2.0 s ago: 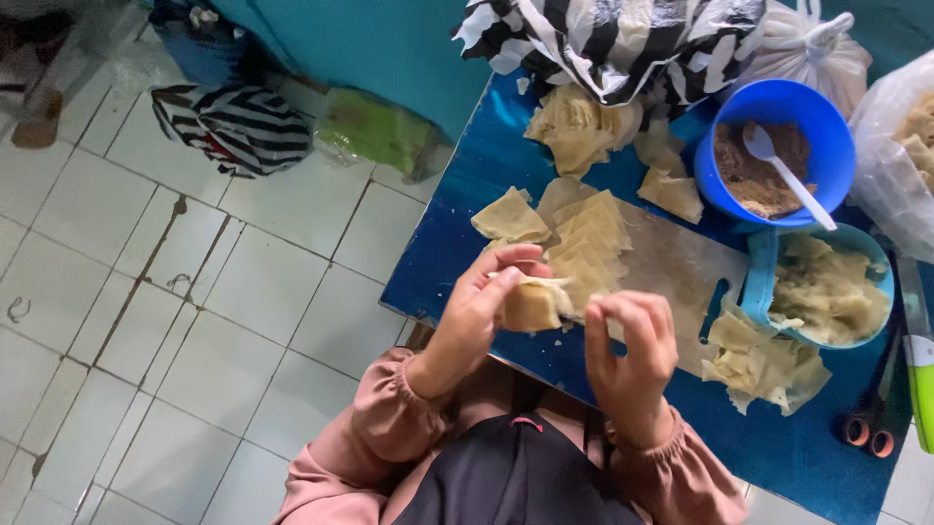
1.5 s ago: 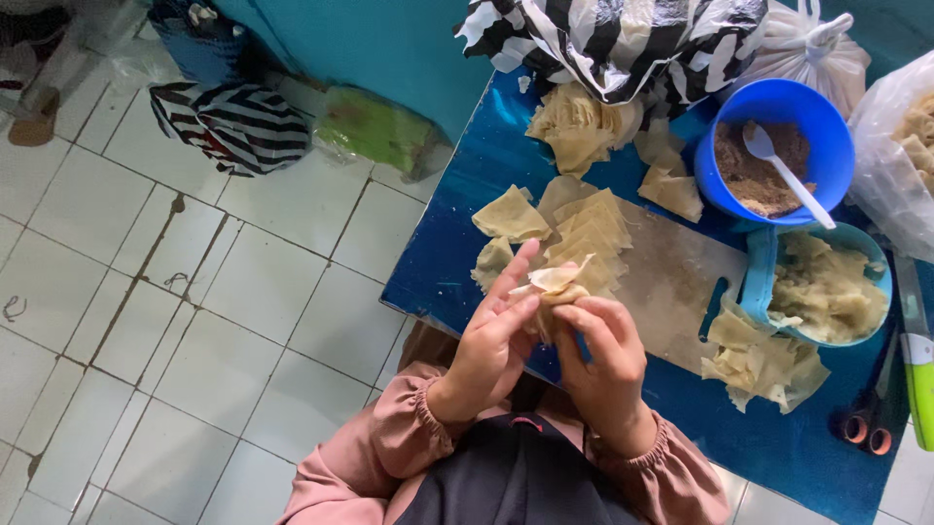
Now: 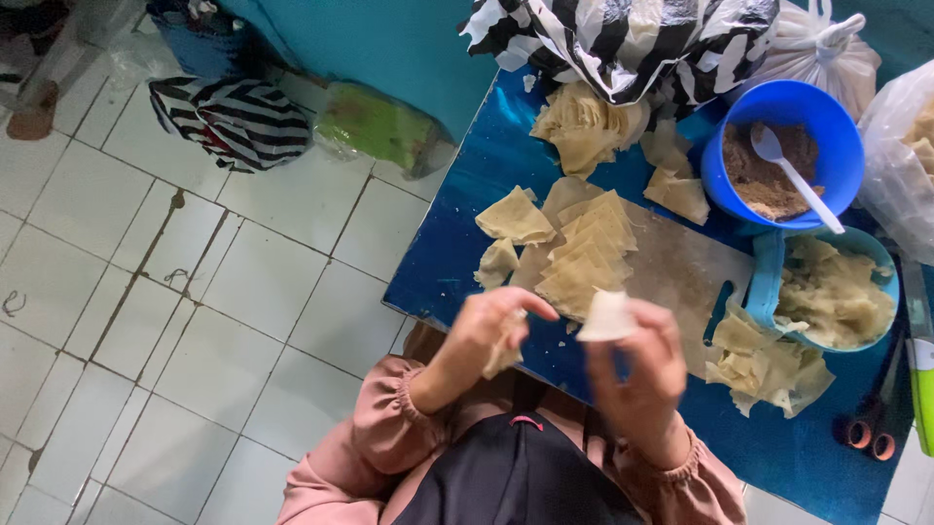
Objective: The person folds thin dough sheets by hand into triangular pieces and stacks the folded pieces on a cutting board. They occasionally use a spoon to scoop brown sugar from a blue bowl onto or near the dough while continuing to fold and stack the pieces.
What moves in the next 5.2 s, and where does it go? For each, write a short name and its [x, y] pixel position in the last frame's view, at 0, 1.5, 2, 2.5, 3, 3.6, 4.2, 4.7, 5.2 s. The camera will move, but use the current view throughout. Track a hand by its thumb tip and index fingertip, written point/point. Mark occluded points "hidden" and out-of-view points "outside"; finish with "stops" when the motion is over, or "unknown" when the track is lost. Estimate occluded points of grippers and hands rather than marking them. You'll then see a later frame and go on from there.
bunch of thin dough sheets: [505, 344] [587, 336] [591, 313] [577, 312] [525, 308] [567, 348] [587, 334] [582, 327] [601, 333]
thin dough sheet: [607, 316] [741, 347] [741, 347] [741, 347] [741, 347] [741, 347] hidden hidden hidden
thin dough sheet: hidden hidden hidden hidden [615, 319] [585, 337] [738, 343] stops
left hand: [513, 299]/[543, 317] [556, 319]/[596, 290] [576, 346]/[589, 298] [571, 335]/[575, 297] [498, 291]/[515, 270] [560, 329]/[580, 337] [559, 305]/[596, 294] [549, 306]/[590, 278] [566, 322]/[613, 287]
right hand: [593, 327]/[607, 323] [614, 361]/[631, 352] [590, 339]/[597, 330] [586, 339]/[591, 334] [669, 330]/[654, 315] [613, 357]/[615, 331] [710, 353]/[727, 345] [621, 352]/[627, 342] [598, 370]/[612, 352]

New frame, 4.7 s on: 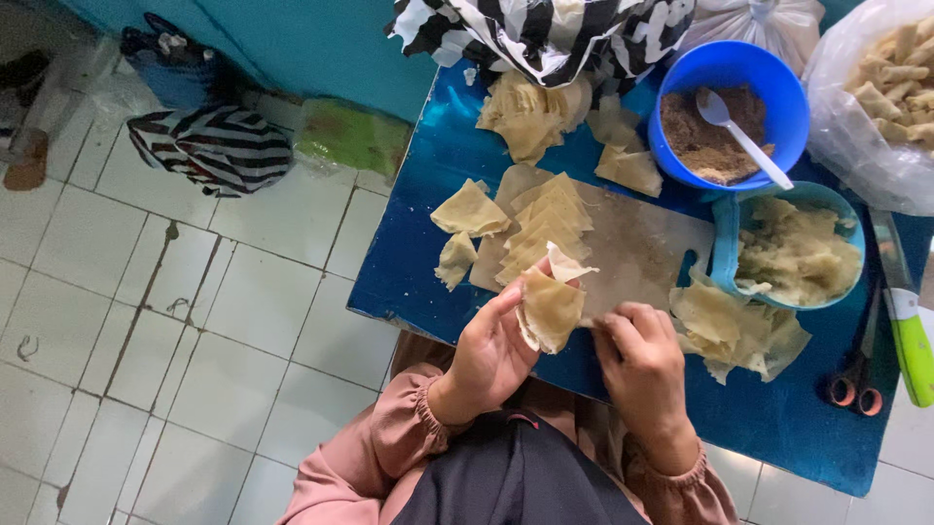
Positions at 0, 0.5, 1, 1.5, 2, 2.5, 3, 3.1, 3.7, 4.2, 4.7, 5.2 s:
bunch of thin dough sheets: [550, 306] [567, 309] [562, 294] [564, 302] [585, 320] [679, 294] [692, 374] [686, 381] [615, 295] [524, 297] [524, 301] [521, 309]
small pile of triangular dough sheets: [470, 211] [470, 211] [470, 211] [470, 211] [470, 211] [476, 195] [485, 196] [493, 177] [474, 129] stops
small torn dough piece: [455, 260] [455, 260] [455, 260] [455, 260] [455, 260] [455, 260] [461, 234] [462, 225] [474, 166] stops
left hand: [514, 289]/[555, 257] [529, 302]/[577, 263] [546, 325]/[563, 260] [538, 322]/[560, 258] [561, 314]/[567, 278] [464, 194]/[466, 161] [472, 214]/[477, 195] [472, 184]/[471, 183] [511, 262]/[541, 222] [504, 308]/[548, 272] [510, 314]/[540, 274] [513, 329]/[534, 281]
right hand: [596, 328]/[601, 317] [568, 347]/[579, 327] [562, 335]/[562, 325] [565, 334]/[563, 329] [626, 322]/[595, 289] [722, 305]/[696, 274] [732, 397]/[716, 365] [730, 397]/[711, 350] [587, 310]/[594, 306] [526, 334]/[542, 312] [530, 358]/[539, 335] [524, 363]/[535, 346]

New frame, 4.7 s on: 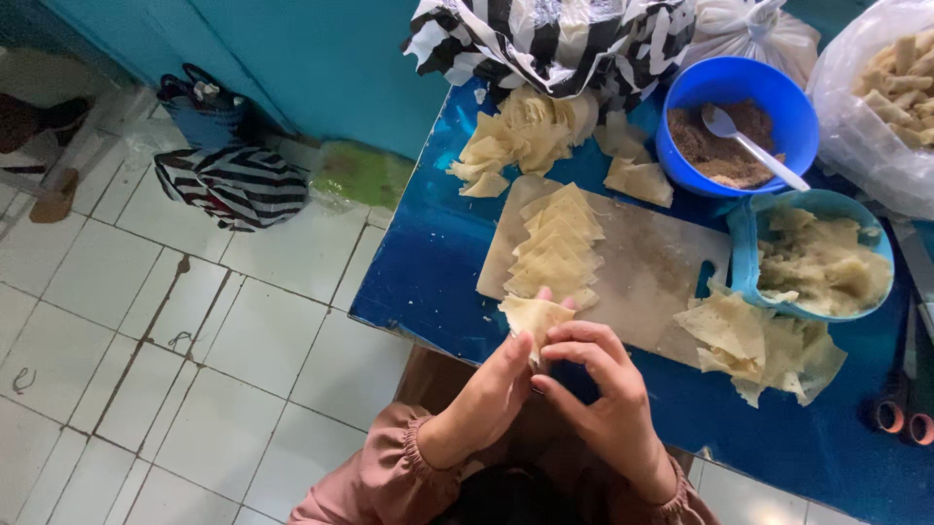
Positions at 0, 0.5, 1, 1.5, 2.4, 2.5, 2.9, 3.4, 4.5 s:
bunch of thin dough sheets: [534, 321] [531, 330] [556, 349] [528, 351] [547, 343] [545, 339] [540, 320] [545, 309] [554, 313]
left hand: [520, 332]/[550, 296] [523, 348]/[544, 304] [527, 355]/[548, 311] [519, 348]/[548, 320] [557, 353]/[556, 332] [559, 345]/[553, 328] [557, 321]/[555, 310] [545, 307]/[551, 298] [552, 305]/[558, 299]
right hand: [541, 381]/[550, 356] [535, 387]/[546, 369] [604, 351]/[599, 348] [566, 396]/[555, 382] [581, 349]/[585, 332] [576, 363]/[574, 328] [571, 350]/[567, 335] [566, 332]/[577, 318] [599, 356]/[604, 338]

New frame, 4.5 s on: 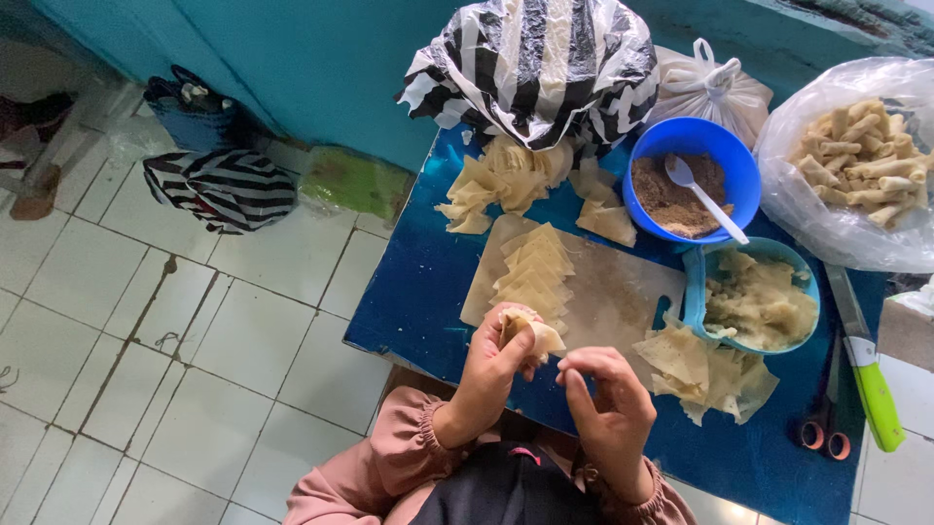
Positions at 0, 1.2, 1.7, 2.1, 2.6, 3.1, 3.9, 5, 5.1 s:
bunch of thin dough sheets: [531, 335] [525, 330] [522, 342] [479, 301] [525, 320] [528, 334] [539, 345] hidden hidden
left hand: [529, 328]/[535, 322] [529, 327]/[524, 324] [520, 341]/[515, 335] [474, 306]/[491, 303] [500, 320]/[517, 303] [507, 334]/[504, 319] [536, 367]/[539, 321] [538, 404]/[548, 348] [539, 407]/[546, 349]
right hand: [570, 376]/[574, 361] [632, 359]/[643, 325] [554, 336]/[547, 321] [534, 311]/[537, 306] [545, 332]/[549, 324] [545, 334]/[551, 311] [563, 348]/[566, 341] [715, 361]/[734, 342] [707, 355]/[721, 338]

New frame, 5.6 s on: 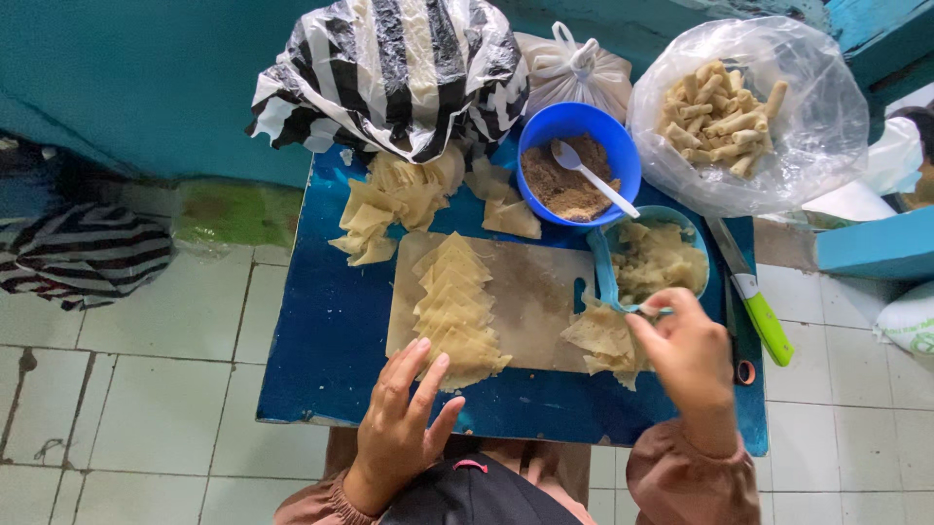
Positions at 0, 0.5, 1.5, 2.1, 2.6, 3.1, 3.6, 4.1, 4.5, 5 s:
left hand: [461, 397]/[443, 357] [462, 395]/[444, 357] [442, 353]/[442, 323] [450, 334]/[426, 281] [456, 339]/[428, 283] [447, 317]/[426, 281] [446, 300]/[429, 251] [443, 311]/[430, 261] stops
right hand: [632, 317]/[650, 306] [624, 318]/[625, 304] [517, 311]/[474, 288] [515, 302]/[451, 292] [524, 278]/[474, 250] [498, 281]/[461, 253] [494, 284]/[441, 259] [584, 280]/[579, 239] [646, 317]/[660, 293] [644, 304]/[639, 289]

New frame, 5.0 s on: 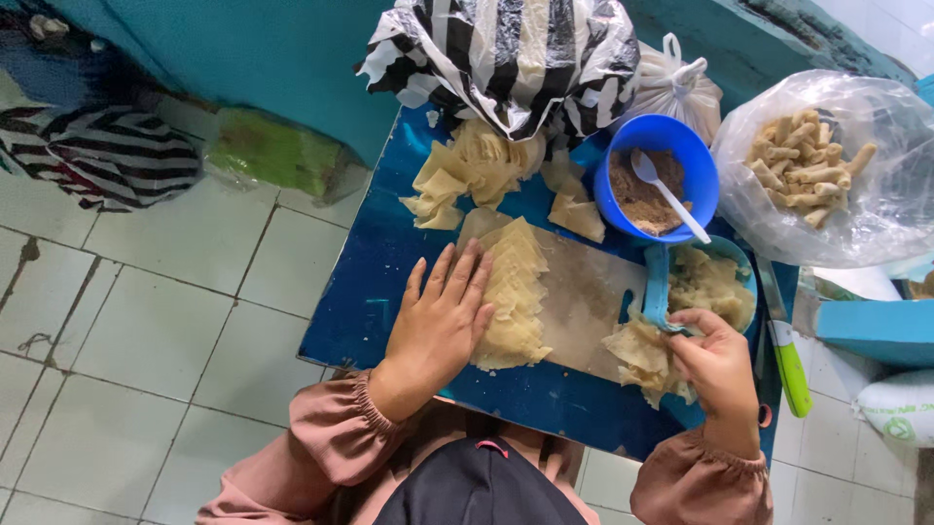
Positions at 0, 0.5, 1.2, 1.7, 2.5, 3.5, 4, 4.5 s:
right hand: [670, 338]/[667, 322] [580, 300]/[530, 258] [552, 268]/[513, 235] [621, 273]/[597, 219] [691, 375]/[679, 346] [535, 341]/[502, 297] [547, 333]/[521, 289] [535, 336]/[561, 284]

